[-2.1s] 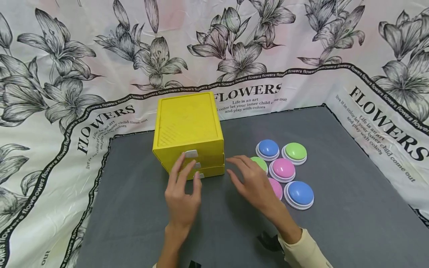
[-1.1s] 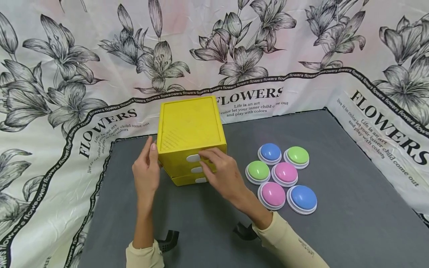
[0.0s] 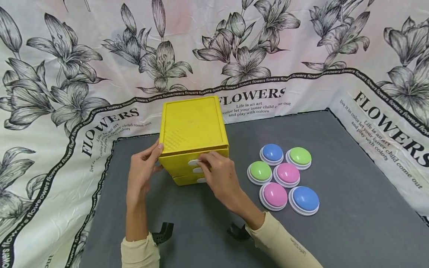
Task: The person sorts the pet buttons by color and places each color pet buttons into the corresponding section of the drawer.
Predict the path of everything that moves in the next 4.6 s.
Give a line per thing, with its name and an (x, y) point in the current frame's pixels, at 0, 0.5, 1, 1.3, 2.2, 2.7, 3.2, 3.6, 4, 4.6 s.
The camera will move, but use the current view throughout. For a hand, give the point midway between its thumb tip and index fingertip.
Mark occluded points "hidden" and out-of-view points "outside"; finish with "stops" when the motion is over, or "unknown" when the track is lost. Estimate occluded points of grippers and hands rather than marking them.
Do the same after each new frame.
yellow drawer with white handle: (191, 162) (193, 167) (195, 172) stops
blue pet button: (271, 154) (271, 154) (271, 154) (271, 154) (270, 153) (269, 153) (268, 153) (268, 144) (257, 132) (191, 152)
right hand: (201, 162) (201, 178) (202, 190) (203, 190) (265, 137) (265, 150) (265, 151) (265, 142) (256, 129) (190, 152)

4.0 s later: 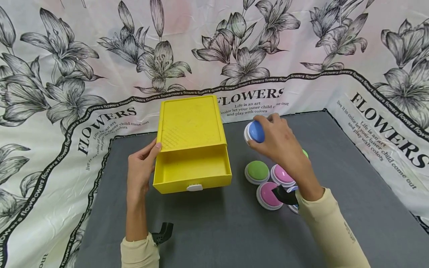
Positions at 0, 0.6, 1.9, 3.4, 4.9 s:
blue pet button: (255, 132) (191, 153) (167, 170) (175, 176) (179, 176)
right hand: (254, 130) (189, 152) (163, 170) (173, 166) (291, 185)

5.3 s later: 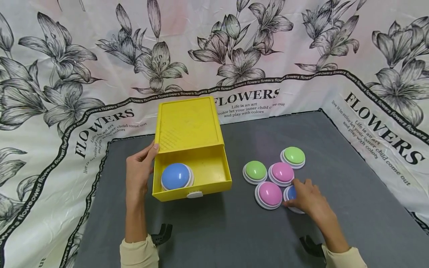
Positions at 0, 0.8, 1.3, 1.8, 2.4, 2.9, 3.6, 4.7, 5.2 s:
blue pet button: (295, 197) (299, 187) (277, 164) (233, 159) (206, 166) (205, 168) (204, 170) (209, 164) (209, 164)
right hand: (291, 193) (298, 183) (275, 161) (231, 159) (205, 167) (203, 170) (205, 171) (197, 193) (195, 179)

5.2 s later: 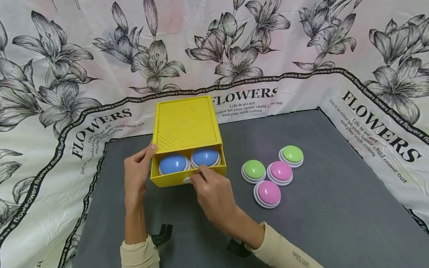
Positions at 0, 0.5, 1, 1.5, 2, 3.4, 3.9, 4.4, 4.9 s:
yellow drawer with white handle: (188, 171) (186, 162) (185, 157) stops
yellow drawer with white handle: hidden (187, 171) (187, 171) (187, 171) (190, 170) (193, 181) (194, 184) stops
right hand: (193, 178) (194, 164) (194, 156) (199, 158) (203, 169) (202, 196) (203, 201) (223, 174) (246, 157)

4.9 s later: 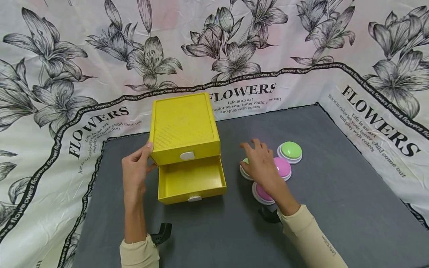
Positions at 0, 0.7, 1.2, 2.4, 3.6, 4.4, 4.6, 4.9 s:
green pet button: (249, 168) (248, 167) (248, 168) (226, 157) (176, 178) (176, 185) stops
right hand: (243, 154) (246, 166) (246, 166) (222, 156) (176, 182) (176, 187) (179, 180) (196, 160)

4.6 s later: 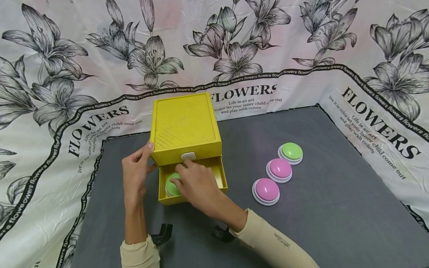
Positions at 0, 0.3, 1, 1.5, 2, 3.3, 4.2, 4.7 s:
green pet button: (291, 153) (291, 153) (291, 153) (291, 152) (289, 151) (267, 140) (213, 172) (206, 173)
right hand: (179, 179) (197, 160) (245, 142) (278, 143) (283, 145) (266, 138) (210, 176) (204, 175)

